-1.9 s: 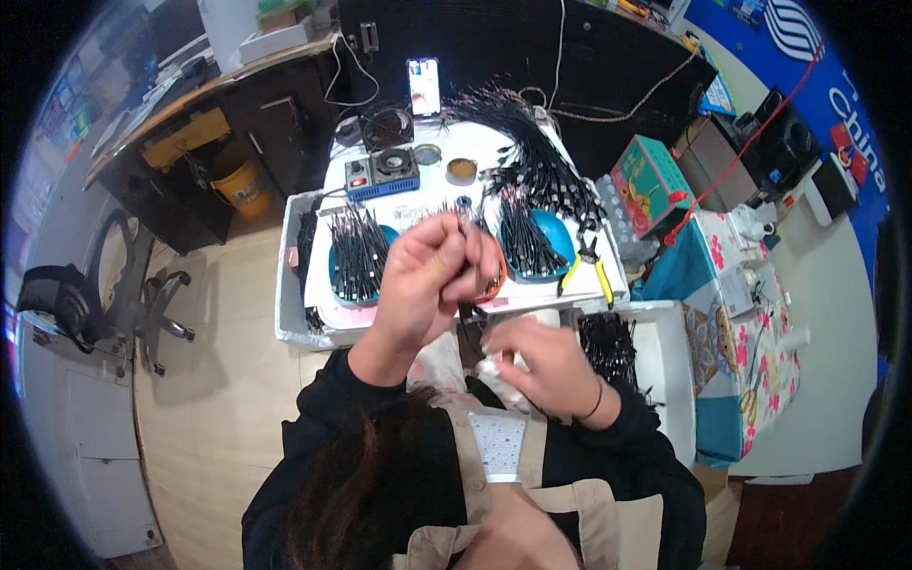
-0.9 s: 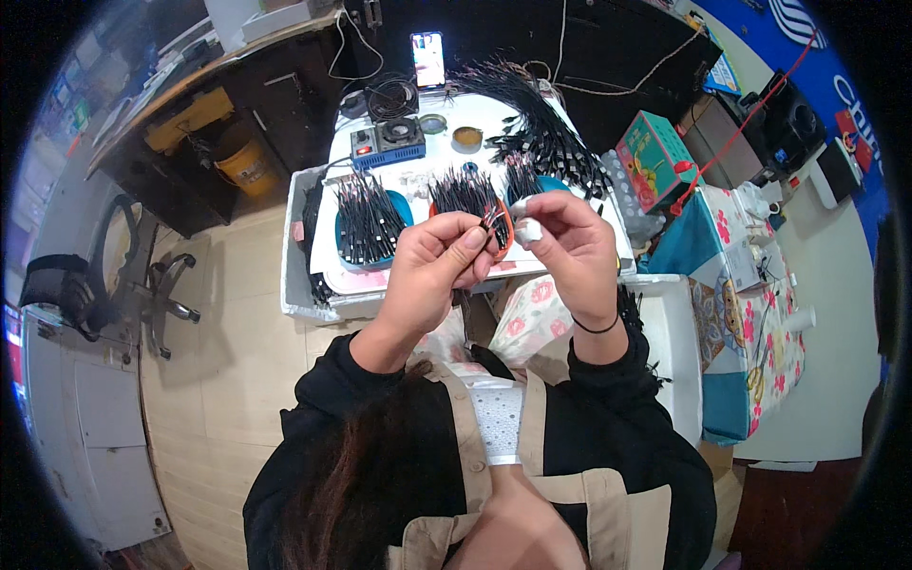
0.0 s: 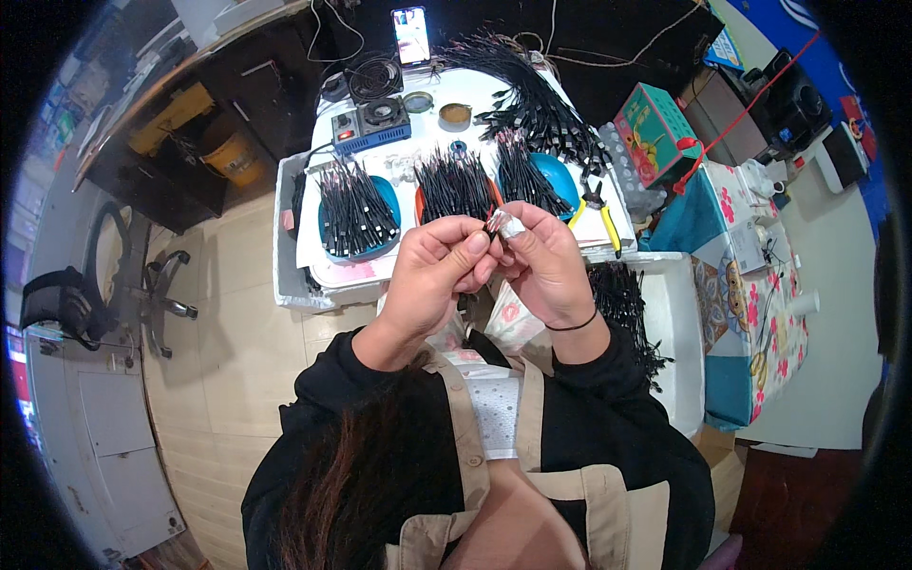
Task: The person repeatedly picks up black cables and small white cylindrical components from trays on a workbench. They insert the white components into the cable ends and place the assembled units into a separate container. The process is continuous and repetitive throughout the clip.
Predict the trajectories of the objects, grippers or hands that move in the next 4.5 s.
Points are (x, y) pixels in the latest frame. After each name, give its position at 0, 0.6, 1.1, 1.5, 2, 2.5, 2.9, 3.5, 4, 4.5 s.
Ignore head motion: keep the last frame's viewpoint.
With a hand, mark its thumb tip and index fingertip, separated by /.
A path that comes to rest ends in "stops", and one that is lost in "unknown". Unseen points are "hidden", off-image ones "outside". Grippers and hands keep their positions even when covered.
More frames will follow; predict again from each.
bunch of black cables: (482, 249) (481, 266) (482, 256) (478, 247) (468, 261) (460, 301) (471, 301) (457, 280) (474, 289) (471, 294)
left hand: (482, 239)/(498, 247) (490, 253)/(505, 259) (492, 245)/(505, 254) (487, 240)/(499, 247) (482, 254)/(488, 263) (479, 288)/(486, 298) (488, 293)/(494, 302) (476, 299)/(492, 272) (482, 293)/(488, 277) (483, 297)/(486, 287)
right hand: (513, 219)/(500, 215) (505, 233)/(493, 214) (501, 228)/(500, 206) (493, 227)/(491, 199) (489, 245)/(501, 250) (512, 291)/(506, 264) (514, 293)/(513, 274) (510, 276)/(508, 278) (513, 290)/(515, 268) (520, 298)/(520, 274)

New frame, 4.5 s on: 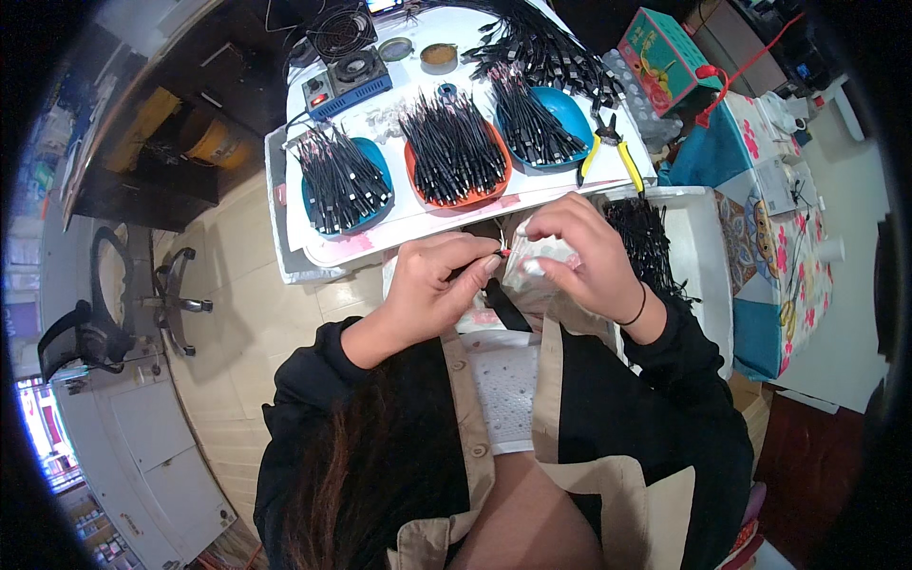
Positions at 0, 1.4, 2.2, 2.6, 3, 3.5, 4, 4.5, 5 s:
bunch of black cables: (477, 262) (476, 291) (480, 275) (475, 290) (484, 307) (489, 274) (426, 161) (383, 172) (378, 167)
left hand: (492, 265)/(494, 252) (471, 270)/(490, 261) (483, 275)/(492, 265) (481, 279)/(494, 268) (485, 276)/(506, 276) (489, 277)/(504, 260) (440, 93)/(443, 91) (430, 62)/(434, 57) (428, 66)/(429, 62)
right hand: (535, 262)/(533, 235) (528, 274)/(516, 254) (529, 271)/(524, 255) (523, 271)/(508, 259) (520, 280)/(521, 266) (522, 274)/(520, 257) (532, 198)/(515, 184) (509, 251)/(498, 244) (504, 256)/(495, 247)

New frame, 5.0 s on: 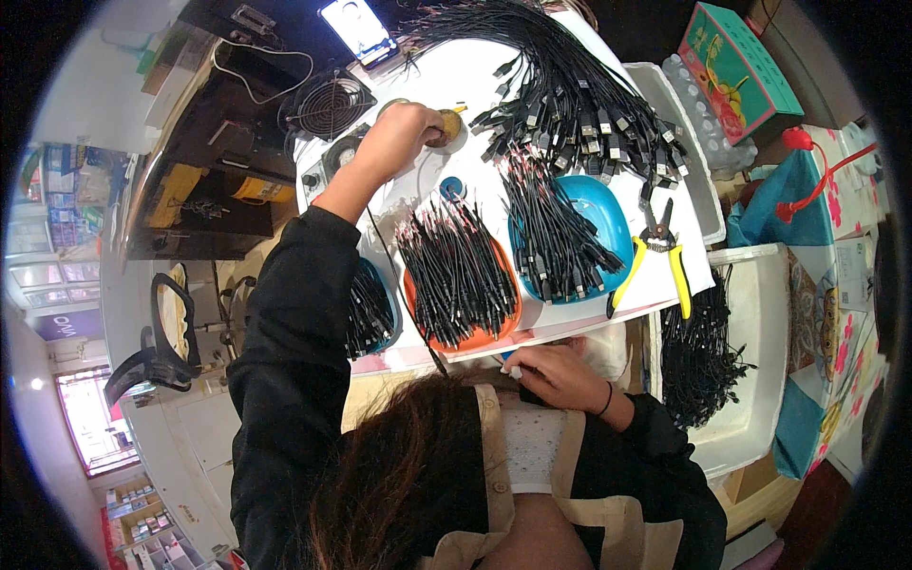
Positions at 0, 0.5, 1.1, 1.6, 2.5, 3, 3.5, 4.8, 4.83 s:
bunch of black cables: (392, 271) (369, 271) (370, 276) (372, 276) (437, 431) (771, 458) (694, 338) hidden hidden
left hand: (436, 135)/(438, 128) (384, 137)/(386, 127) (334, 162)/(332, 154) (330, 158)/(333, 153) (414, 460)/(424, 427) (473, 392)/(483, 359) (486, 391)/(495, 382) (452, 316)/(460, 307) (422, 279)/(432, 266)
right hand: (520, 377)/(512, 365) (530, 367)/(521, 358) (527, 364)/(522, 357) (528, 364)/(521, 351) (468, 445)/(459, 393) (777, 451)/(782, 433) (678, 320)/(691, 310) (712, 284)/(713, 281) (713, 282)/(715, 282)

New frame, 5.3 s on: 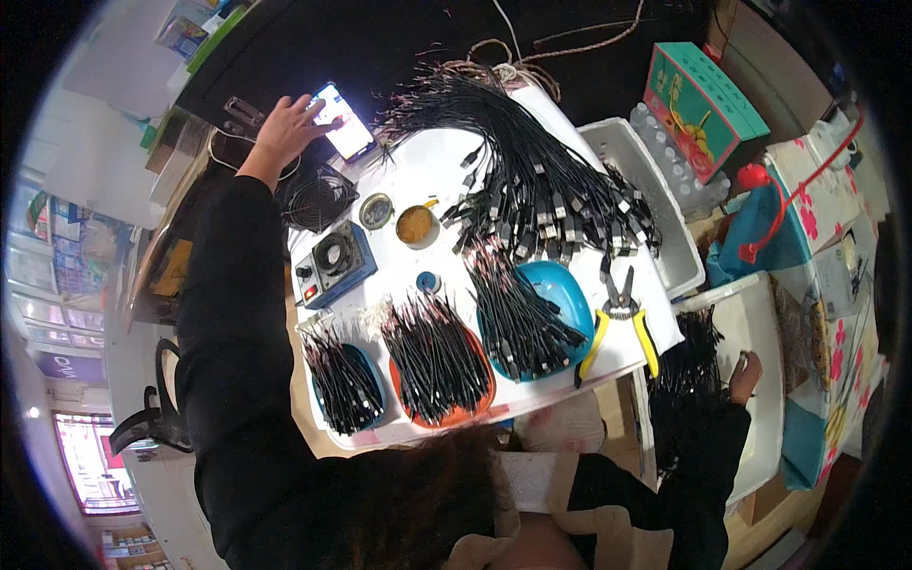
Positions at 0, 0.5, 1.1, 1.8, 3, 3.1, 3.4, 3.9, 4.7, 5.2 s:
bunch of black cables: hidden hidden (344, 360) (318, 395) (399, 477) (412, 469) (408, 465) (403, 495) (419, 464) (434, 405)
left hand: (308, 129)/(340, 123) (247, 141)/(260, 111) (356, 356)/(343, 360) (310, 389)/(314, 384) (389, 459)/(398, 448) (406, 455)/(414, 446) (404, 457)/(413, 459) (391, 481)/(410, 493) (424, 468)/(436, 451) (430, 399)/(443, 394)
right hand: (742, 357)/(744, 352) (726, 393)/(729, 381) (454, 374)/(454, 364) (426, 310)/(436, 307) (413, 473)/(411, 464) (418, 468)/(417, 449) (417, 455)/(413, 446) (411, 478)/(409, 465) (478, 408)/(467, 381) (545, 270)/(550, 263)

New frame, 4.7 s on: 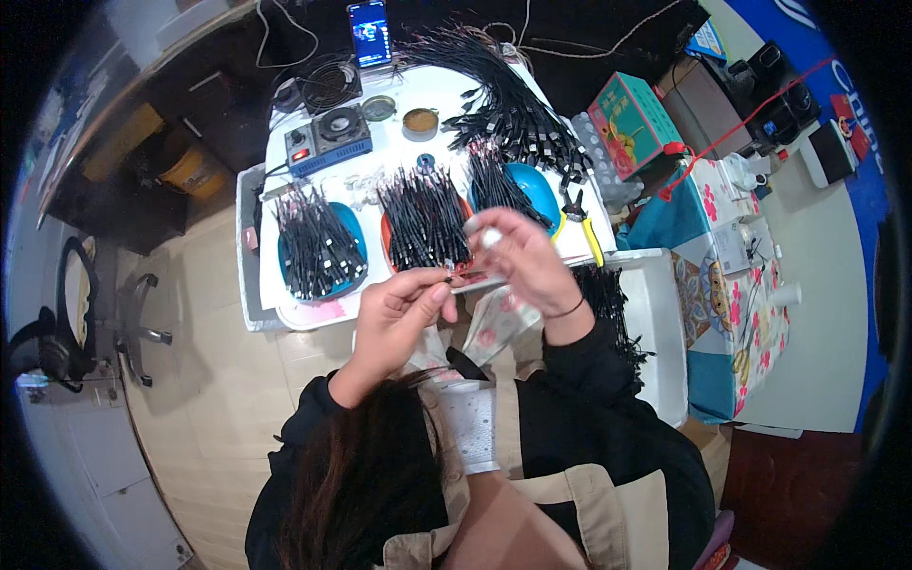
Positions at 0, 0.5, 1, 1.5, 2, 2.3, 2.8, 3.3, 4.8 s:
bunch of black cables: (435, 292) (440, 247) (436, 274) (452, 293) (455, 290) (456, 303) (437, 287) (435, 279) (442, 353)
short black cable: hidden (521, 207) (532, 176) (461, 296) hidden hidden hidden hidden hidden
long black USB cable: hidden hidden hidden hidden hidden hidden hidden (515, 93) (466, 296)
left hand: (443, 292)/(454, 277) (439, 239)/(449, 239) (441, 252)/(453, 249) (453, 257)/(463, 247) (458, 267)/(466, 260) (458, 270)/(471, 273) (448, 274)/(461, 277) (446, 263)/(457, 268) (450, 332)/(461, 342)
right hand: (489, 244)/(475, 226) (515, 183)/(518, 181) (542, 160)/(542, 154) (471, 270)/(468, 262) (478, 261)/(477, 247) (489, 257)/(467, 243) (481, 232)/(468, 223) (506, 106)/(515, 101) (497, 255)/(486, 240)

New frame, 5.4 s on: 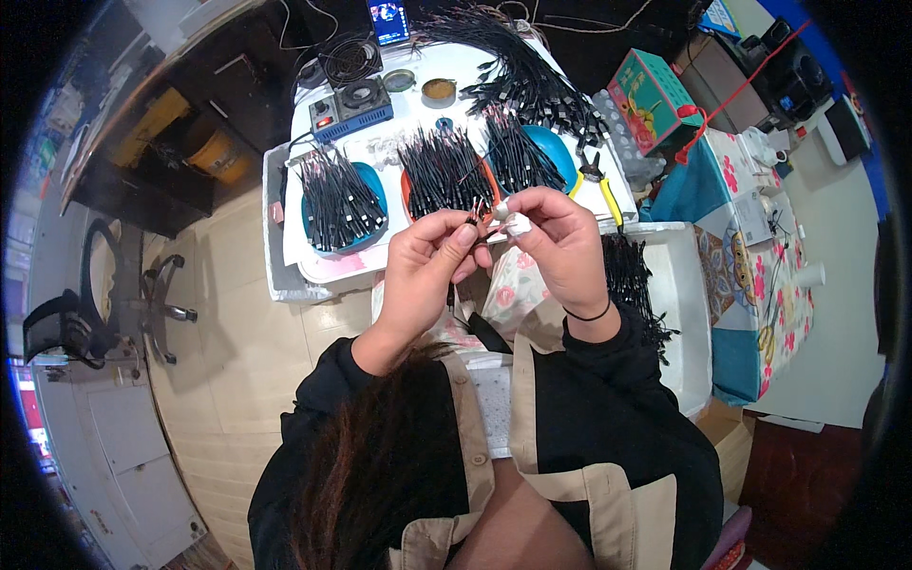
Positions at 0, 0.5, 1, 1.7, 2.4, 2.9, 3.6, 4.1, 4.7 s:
bunch of black cables: (462, 256) (470, 266) (473, 250) (470, 250) (474, 276) (481, 271) (470, 257) (441, 291) (469, 284)
left hand: (470, 227)/(485, 227) (483, 241)/(501, 246) (480, 239)/(488, 228) (479, 241)/(487, 228) (485, 257)/(499, 264) (493, 262)/(508, 263) (480, 248)/(491, 252) (456, 266)/(468, 274) (484, 281)/(487, 276)
right hand: (508, 228)/(503, 207) (508, 228)/(505, 212) (499, 232)/(495, 218) (498, 232)/(495, 213) (508, 237)/(492, 221) (504, 235)/(488, 224) (492, 223)/(498, 223) (531, 222)/(524, 218) (514, 267)/(515, 253)

